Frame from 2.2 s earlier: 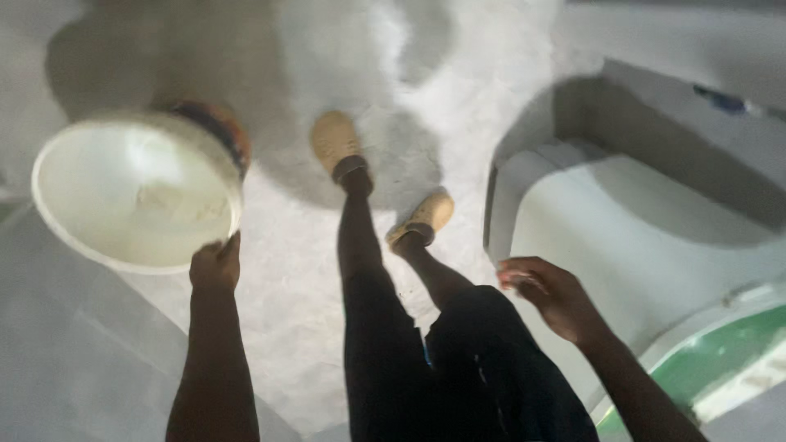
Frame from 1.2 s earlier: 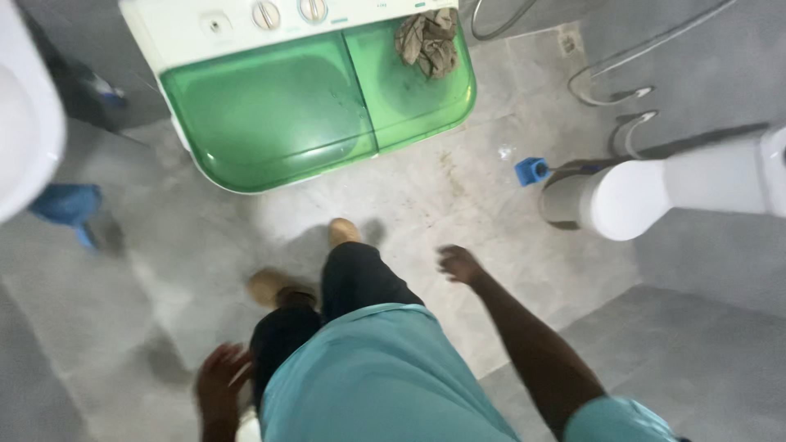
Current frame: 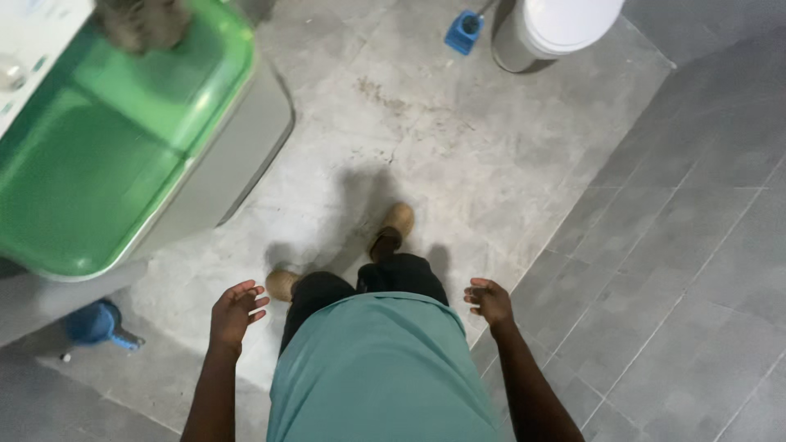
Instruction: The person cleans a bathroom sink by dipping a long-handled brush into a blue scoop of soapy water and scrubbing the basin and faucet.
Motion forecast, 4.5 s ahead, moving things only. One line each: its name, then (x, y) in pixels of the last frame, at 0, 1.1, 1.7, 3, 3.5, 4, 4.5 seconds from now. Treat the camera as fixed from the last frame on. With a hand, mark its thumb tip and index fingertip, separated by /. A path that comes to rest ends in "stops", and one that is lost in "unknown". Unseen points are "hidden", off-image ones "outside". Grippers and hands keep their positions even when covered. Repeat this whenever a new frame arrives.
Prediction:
long-handled brush with purple and green bristles: (481, 12) (481, 12) (481, 12) hidden (424, 186) (412, 183) (462, 196)
small blue brush holder: (464, 32) (464, 32) (464, 32) hidden (402, 164) (380, 164) (422, 80)
left hand: (252, 294)/(255, 286) (184, 290)/(190, 286) (244, 231)/(250, 225) (411, 217)/(416, 213) (413, 210)/(416, 201) (402, 217)/(407, 202) (399, 220)/(401, 213)
right hand: (475, 287)/(472, 281) (404, 317)/(402, 313) (425, 311)/(426, 304) unknown

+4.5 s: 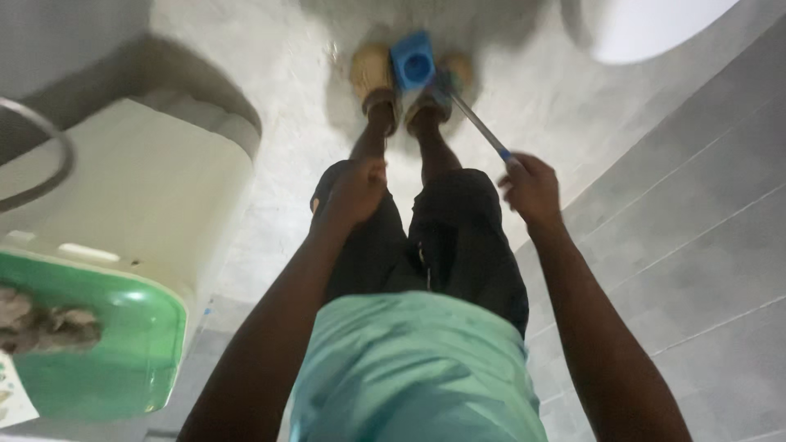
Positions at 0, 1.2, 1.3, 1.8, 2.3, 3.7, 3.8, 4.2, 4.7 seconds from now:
long-handled brush with purple and green bristles: (479, 125) (488, 36) outside outside (230, 62) (144, 296) (154, 314) (217, 317) (227, 325)
blue plastic scoop with handle: (54, 313) (54, 313) (54, 313) (54, 313) (54, 313) (54, 313) (54, 313) (54, 313) (81, 337)
left hand: (379, 177)/(378, 167) (388, 241)/(389, 241) (402, 235)/(401, 232) (373, 254)/(377, 247) (246, 295)/(245, 292) (79, 351)/(76, 353) (93, 338)/(88, 341) (116, 323)/(104, 337) (124, 328)/(128, 333)
right hand: (509, 161)/(502, 160) (571, 24)/(563, 43) outside/(537, 11) outside (244, 38)/(259, 37) (137, 279)/(145, 275) (133, 298)/(138, 294) (127, 314)/(135, 306) (136, 315)/(151, 302)

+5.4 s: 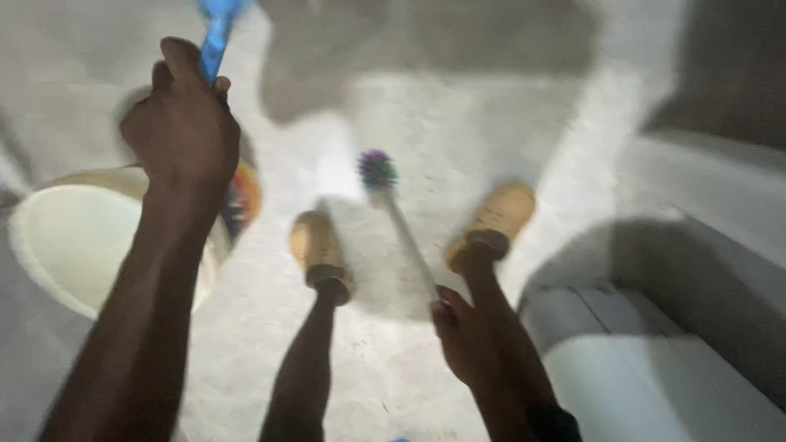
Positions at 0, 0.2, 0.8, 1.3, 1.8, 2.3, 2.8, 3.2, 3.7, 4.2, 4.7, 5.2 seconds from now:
long-handled brush with purple and green bristles: (408, 239) (444, 239) (501, 217) (438, 281) (462, 294) (453, 305) (426, 306) (453, 312) (584, 224) (641, 272) (536, 232) (546, 143)
blue plastic scoop with handle: (221, 12) outside (18, 105) (217, 222) (211, 261) (264, 240) (195, 284) (129, 322) (100, 132) outside outside outside
left hand: (223, 81)/(194, 60) (147, 71)/(99, 43) (186, 237)/(157, 224) (288, 365)/(284, 356) (244, 323)/(226, 308) (268, 278)/(264, 279) (205, 305)/(217, 324) (152, 374)/(176, 390) (127, 231)/(162, 241) (185, 68)/(200, 90) outside outside
right hand: (434, 308)/(436, 296) (466, 310)/(469, 297) (520, 301)/(509, 284) (455, 354)/(459, 316) (482, 359)/(484, 329) (475, 370)/(476, 339) (463, 367)/(455, 338) (498, 382)/(484, 352) (623, 304)/(609, 284) (646, 356)/(632, 333) (505, 290)/(507, 280) (516, 227)/(518, 223)

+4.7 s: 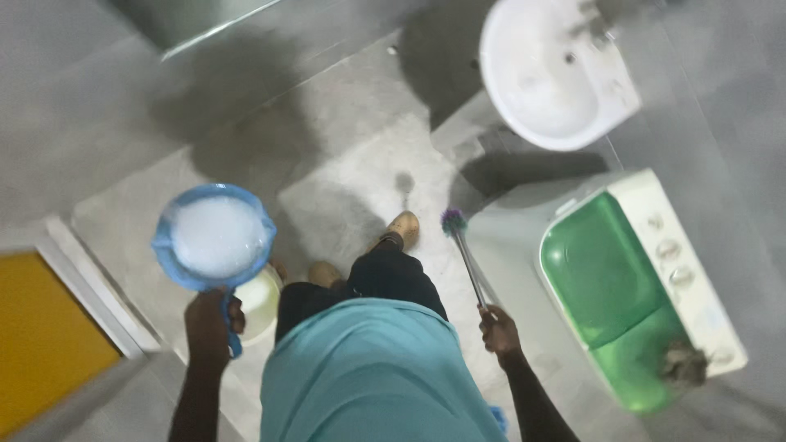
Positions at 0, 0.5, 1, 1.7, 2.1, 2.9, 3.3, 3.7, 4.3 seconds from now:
long-handled brush with purple and green bristles: (472, 270) (442, 231) (486, 132) (479, 112) (432, 85) (508, 112) (510, 97) (454, 54) (460, 1)
blue plastic scoop with handle: (215, 238) (244, 171) (266, 86) (316, 17) (325, 4) outside outside outside outside
left hand: (221, 289)/(229, 297) (237, 218)/(249, 234) (254, 129)/(262, 146) (283, 43)/(277, 59) (291, 32)/(285, 45) outside outside outside outside
right hand: (481, 312)/(478, 304) (460, 280)/(460, 276) (491, 200)/(493, 180) (468, 157)/(479, 140) (411, 147)/(432, 126) (484, 167)/(501, 150) (486, 151)/(502, 133) (432, 124)/(456, 96) (431, 57)/(454, 40)

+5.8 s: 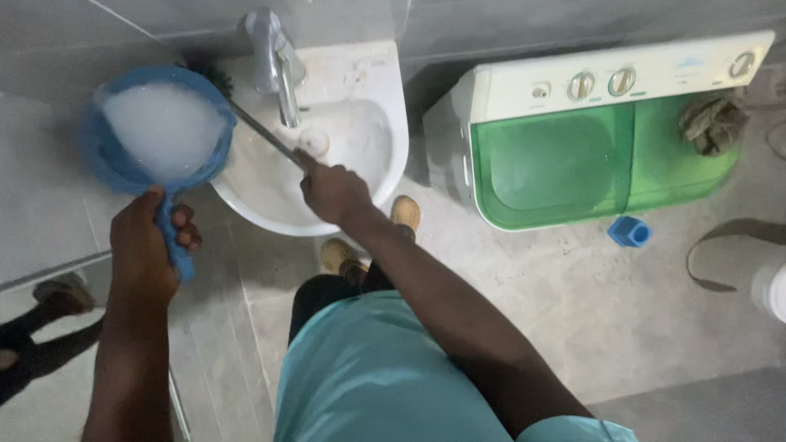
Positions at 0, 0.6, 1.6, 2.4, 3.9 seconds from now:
long-handled brush with purple and green bristles: (264, 131) (254, 127) (269, 148) (273, 140) (281, 108)
blue plastic scoop with handle: (160, 130) (182, 210) (210, 228) (215, 242) (211, 246)
left hand: (155, 188)/(169, 197) (190, 260)/(212, 269) (219, 277)/(239, 282) (224, 291)/(245, 299) (222, 294)/(242, 299)
right hand: (316, 181)/(303, 148) (310, 175)/(299, 144) (331, 184)/(321, 156) (324, 186)/(319, 162) (333, 151)/(316, 119)

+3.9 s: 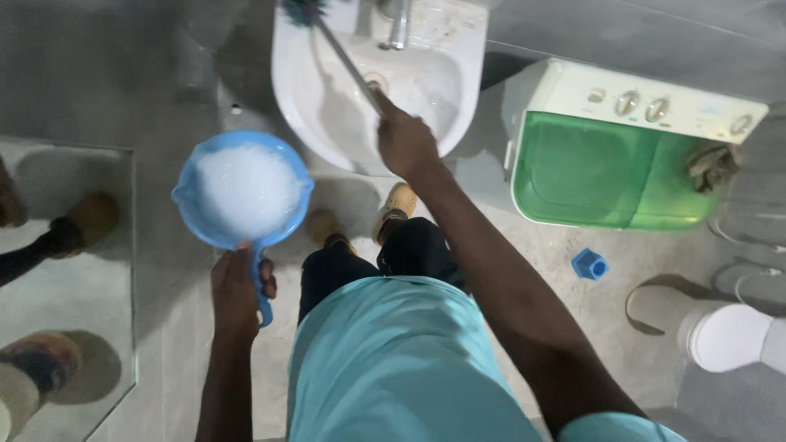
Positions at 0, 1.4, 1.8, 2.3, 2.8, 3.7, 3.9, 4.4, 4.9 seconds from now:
long-handled brush with purple and green bristles: (348, 65) (397, 72) (363, 79) (368, 69) (363, 78) (387, 70) (345, 57) (364, 65) (429, 105)
blue plastic scoop with handle: (242, 189) (266, 168) (287, 155) (281, 154) (280, 135) (272, 132) (276, 137) (285, 147) (281, 153)
left hand: (244, 242)/(261, 253) (264, 220)/(280, 236) (285, 206)/(300, 221) (281, 204)/(294, 218) (275, 187)/(289, 203) (273, 190)/(289, 205) (277, 190)/(291, 206) (283, 197)/(299, 215) (280, 205)/(294, 222)
right hand: (387, 124)/(379, 87) (423, 126)/(421, 100) (414, 146)/(417, 109) (417, 129)/(412, 103) (413, 139)/(407, 116) (430, 125)/(427, 106) (398, 116)/(393, 100) (410, 134)/(408, 118) (473, 159)/(471, 143)

